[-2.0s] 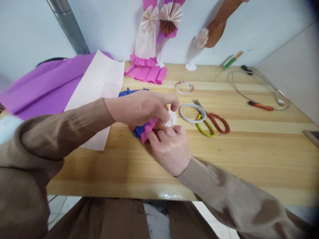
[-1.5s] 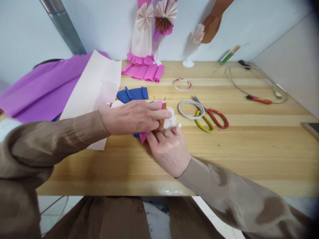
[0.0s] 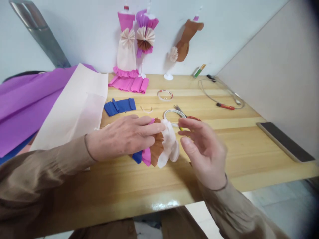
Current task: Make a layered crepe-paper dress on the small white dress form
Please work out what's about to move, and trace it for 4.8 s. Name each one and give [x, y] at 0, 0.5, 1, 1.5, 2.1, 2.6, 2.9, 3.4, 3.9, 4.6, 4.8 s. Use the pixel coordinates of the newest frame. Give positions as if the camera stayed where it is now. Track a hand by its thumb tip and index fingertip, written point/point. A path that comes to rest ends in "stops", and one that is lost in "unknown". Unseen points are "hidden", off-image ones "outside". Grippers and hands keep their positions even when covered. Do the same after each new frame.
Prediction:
small dress form with layered crepe-paper dress: [147, 141] [151, 139] [151, 138] [151, 139] [150, 140] [150, 134] [149, 135] [148, 135] [149, 140] [147, 138] [146, 139]
left hand: [151, 138]/[142, 142] [145, 140]/[147, 146] [144, 145]/[147, 148] [146, 146]/[147, 146] [145, 148]/[148, 149] [147, 147]/[147, 147] [146, 147]/[144, 148] [148, 147]/[144, 149] [141, 152]/[155, 156] [147, 149]/[135, 155] [142, 146]/[136, 155]
right hand: [180, 138]/[182, 122] [164, 148]/[180, 115] [157, 146]/[164, 111] [158, 148]/[161, 116] [159, 151]/[158, 117] [157, 152]/[158, 118] [160, 150]/[158, 120] [156, 147]/[154, 121] [156, 145]/[154, 121] [156, 147]/[155, 121] [156, 148]/[154, 123]

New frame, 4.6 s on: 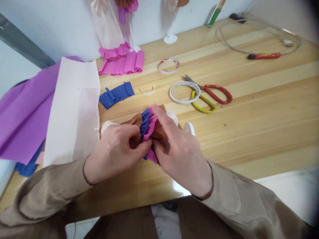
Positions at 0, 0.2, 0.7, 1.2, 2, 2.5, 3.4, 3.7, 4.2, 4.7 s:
small dress form with layered crepe-paper dress: [147, 129] [145, 131] [144, 129] [143, 131] [143, 130] [144, 130] [144, 131] [144, 133] [143, 136] [143, 136]
left hand: [149, 142]/[136, 151] [141, 139]/[136, 151] [139, 146]/[136, 156] [130, 145]/[125, 156] unknown
right hand: [159, 137]/[151, 107] [160, 138]/[152, 109] [155, 141]/[149, 114] [163, 137]/[151, 115] [161, 139]/[151, 116] [164, 141]/[150, 119] [161, 138]/[150, 119] [156, 146]/[148, 119] [156, 144]/[147, 120] [160, 145]/[146, 121]

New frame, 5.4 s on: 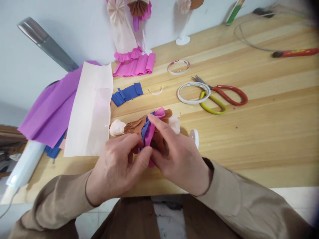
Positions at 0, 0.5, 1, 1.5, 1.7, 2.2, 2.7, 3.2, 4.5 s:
small dress form with layered crepe-paper dress: [147, 130] [143, 130] [144, 131] [143, 130] [142, 130] [143, 129] [141, 134] [140, 137] [118, 112]
left hand: [148, 146]/[140, 159] [139, 143]/[137, 156] [140, 143]/[138, 154] [145, 147]/[144, 155] [143, 144]/[145, 153] [146, 149]/[153, 149] [144, 152]/[155, 148] [127, 137]/[141, 120] [105, 91]/[131, 99]
right hand: [152, 144]/[148, 116] [153, 144]/[143, 119] [162, 146]/[147, 119] [158, 149]/[148, 119] [155, 146]/[150, 118] [158, 146]/[147, 119] [155, 145]/[151, 118] [156, 143]/[143, 127] [141, 132]/[136, 78]

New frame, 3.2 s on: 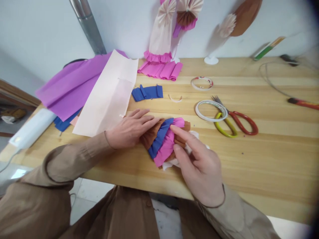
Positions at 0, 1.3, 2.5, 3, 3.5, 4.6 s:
small dress form with layered crepe-paper dress: [157, 135] [153, 105] [187, 104] [214, 63] [204, 67] [194, 73]
left hand: [141, 131]/[159, 120] [158, 83]/[176, 97] [176, 118]/[206, 125] [165, 106]/[167, 112] [172, 97]/[162, 100] [170, 95]/[163, 100]
right hand: [177, 144]/[169, 126] [162, 130]/[181, 80] [207, 88]/[209, 7] unknown

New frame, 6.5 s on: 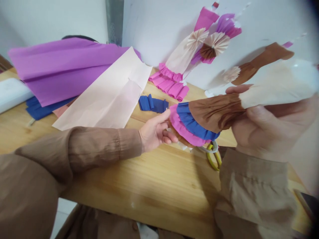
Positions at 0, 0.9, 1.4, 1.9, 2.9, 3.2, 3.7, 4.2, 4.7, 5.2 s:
small dress form with layered crepe-paper dress: [213, 113] [213, 113] [212, 113] [227, 109] [222, 107] [220, 107] [231, 112] [234, 123] [229, 132] [224, 132]
left hand: [171, 113]/[181, 121] [185, 123]/[179, 129] [183, 120]/[172, 124] [186, 115]/[182, 131] [193, 117]/[188, 117] [197, 126]/[188, 122] [203, 119]/[195, 118] [205, 134]/[198, 134] [210, 149]/[207, 140] [216, 160]/[218, 129]
right hand: [244, 115]/[287, 75] [243, 117]/[282, 81] [244, 117]/[280, 81] [260, 96]/[313, 68] [249, 97]/[274, 85] [255, 98]/[275, 84] [284, 113]/[297, 95] [302, 118]/outside outside/[308, 100] [303, 130]/[300, 104]

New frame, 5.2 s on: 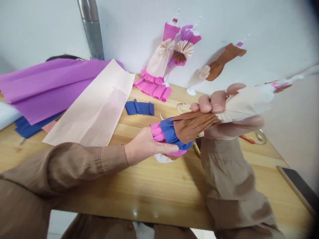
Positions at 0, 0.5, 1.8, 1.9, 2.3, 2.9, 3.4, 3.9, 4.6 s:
small dress form with layered crepe-paper dress: [189, 126] [187, 125] hidden hidden [192, 118] [165, 122] [152, 124] [147, 129] [148, 130]
left hand: [184, 150]/[186, 124] [183, 144]/[183, 128] [175, 106]/[168, 133] [176, 100]/[167, 130] unknown

